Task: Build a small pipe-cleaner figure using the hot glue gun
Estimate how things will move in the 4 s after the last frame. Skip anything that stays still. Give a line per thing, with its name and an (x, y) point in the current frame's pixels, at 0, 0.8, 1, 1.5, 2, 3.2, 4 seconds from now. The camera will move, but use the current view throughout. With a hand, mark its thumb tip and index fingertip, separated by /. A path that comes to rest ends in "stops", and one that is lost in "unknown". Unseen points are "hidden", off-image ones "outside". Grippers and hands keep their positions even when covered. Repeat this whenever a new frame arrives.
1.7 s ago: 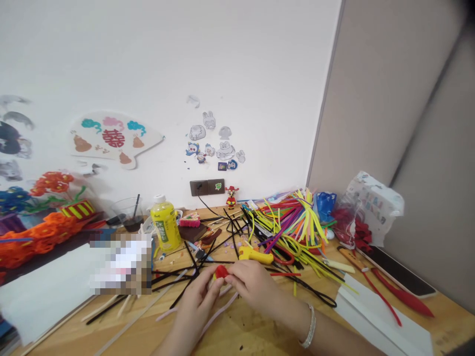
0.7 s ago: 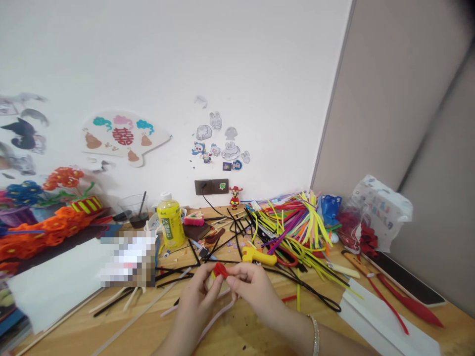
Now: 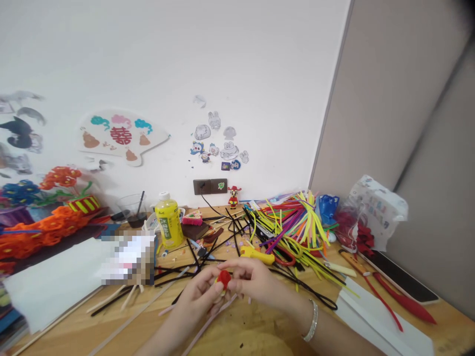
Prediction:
small red, yellow and cream pipe-cleaner figure: (223, 280) (226, 269) (222, 270) (223, 273) (226, 269) (221, 271) (221, 270)
left hand: (227, 281)/(227, 287) (221, 282)/(227, 266) (221, 280)/(224, 266) (226, 275)/(229, 268) (226, 279)/(226, 260) (225, 275)/(225, 263) (225, 280)/(225, 268)
right hand: (224, 287)/(218, 270) (223, 274)/(220, 271) (223, 273)/(221, 270) (227, 276)/(229, 268) (226, 271)/(224, 267) (228, 270)/(222, 278) (225, 274)/(226, 279)

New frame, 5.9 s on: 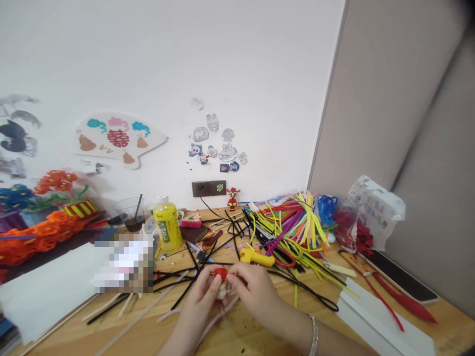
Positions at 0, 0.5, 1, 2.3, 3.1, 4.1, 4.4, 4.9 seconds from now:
left hand: (226, 275)/(225, 274) (227, 276)/(228, 274) (226, 287)/(220, 274) (224, 281)/(225, 270) (222, 280)/(223, 267) (221, 275)/(227, 272) (220, 272)/(227, 262) (231, 282)/(228, 274)
right hand: (230, 276)/(225, 285) (225, 277)/(222, 277) (224, 276)/(219, 284) (229, 275)/(221, 272) (225, 277)/(224, 278) (227, 280)/(236, 284) (225, 281)/(220, 274) (223, 282)/(230, 278)

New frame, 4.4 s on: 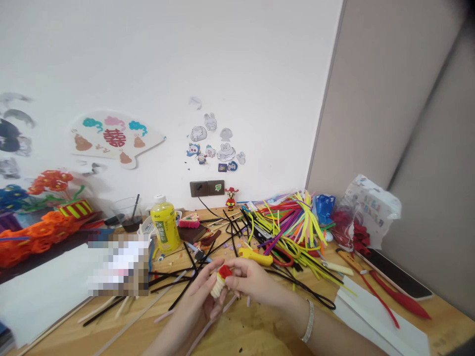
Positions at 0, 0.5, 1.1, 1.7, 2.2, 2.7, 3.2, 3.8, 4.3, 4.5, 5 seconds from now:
left hand: (217, 272)/(224, 262) (228, 282)/(226, 274) (225, 281)/(228, 283) (224, 277)/(222, 284) (220, 273)/(219, 275) (220, 275)/(217, 284) (221, 277)/(220, 283) (226, 280)/(226, 271) (222, 280)/(226, 272) (225, 280)/(227, 271) (229, 281)/(229, 281)
right hand: (222, 281)/(218, 275) (220, 282)/(227, 278) (227, 277)/(225, 266) (224, 279)/(222, 270) (223, 277)/(221, 269) (222, 280)/(222, 272) (222, 279)/(222, 272) (221, 279)/(223, 272) (226, 275)/(224, 272) (225, 278)/(222, 277) (223, 281)/(231, 282)

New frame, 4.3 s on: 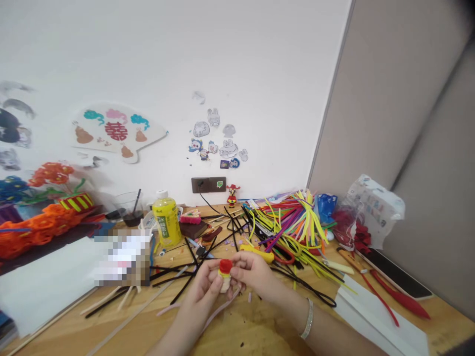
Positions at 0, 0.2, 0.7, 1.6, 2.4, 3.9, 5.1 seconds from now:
small red, yellow and cream pipe-cleaner figure: (225, 273) (227, 275) (229, 282) (228, 282) (228, 274) (225, 274) (222, 272)
left hand: (225, 276)/(228, 268) (227, 276)/(229, 267) (231, 277)/(231, 276) (224, 285)/(232, 272) (223, 283)/(228, 268) (222, 282)/(226, 270) (216, 281)/(220, 269)
right hand: (229, 271)/(226, 268) (228, 274)/(224, 273) (226, 276)/(233, 278) (232, 276)/(223, 271) (228, 272)/(225, 268) (227, 276)/(224, 271) (234, 279)/(228, 282)

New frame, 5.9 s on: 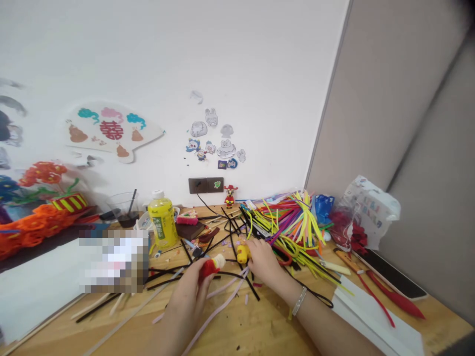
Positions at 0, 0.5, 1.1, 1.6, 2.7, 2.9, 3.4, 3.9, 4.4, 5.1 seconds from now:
yellow hot glue gun: (245, 254) (253, 231) (245, 244) (245, 245) (246, 246) (246, 246) (245, 247) (246, 249) (247, 249) (256, 246)
right hand: (254, 259)/(244, 246) (253, 237)/(254, 230) (251, 246)/(250, 241) (250, 248)/(250, 244) (250, 248)/(250, 244) (250, 246)/(251, 245) (250, 248)/(251, 244) (251, 250)/(250, 244) (253, 250)/(252, 246) (255, 250)/(255, 238)

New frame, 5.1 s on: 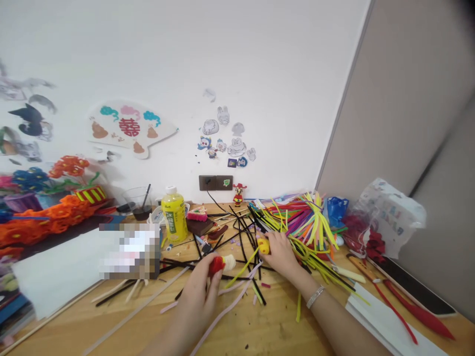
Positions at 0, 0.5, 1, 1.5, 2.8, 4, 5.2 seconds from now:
small red, yellow and cream pipe-cleaner figure: (222, 264) (227, 271) stops
left hand: (216, 271)/(217, 257) (222, 281)/(226, 266) (224, 284)/(228, 267) (223, 285)/(230, 268) (225, 280)/(234, 269) stops
right hand: (264, 249)/(263, 237) (233, 277)/(233, 261) (232, 275)/(234, 266) (232, 276)/(234, 265) (232, 277)/(233, 265) (233, 275)/(232, 265) (240, 271)/(235, 277)

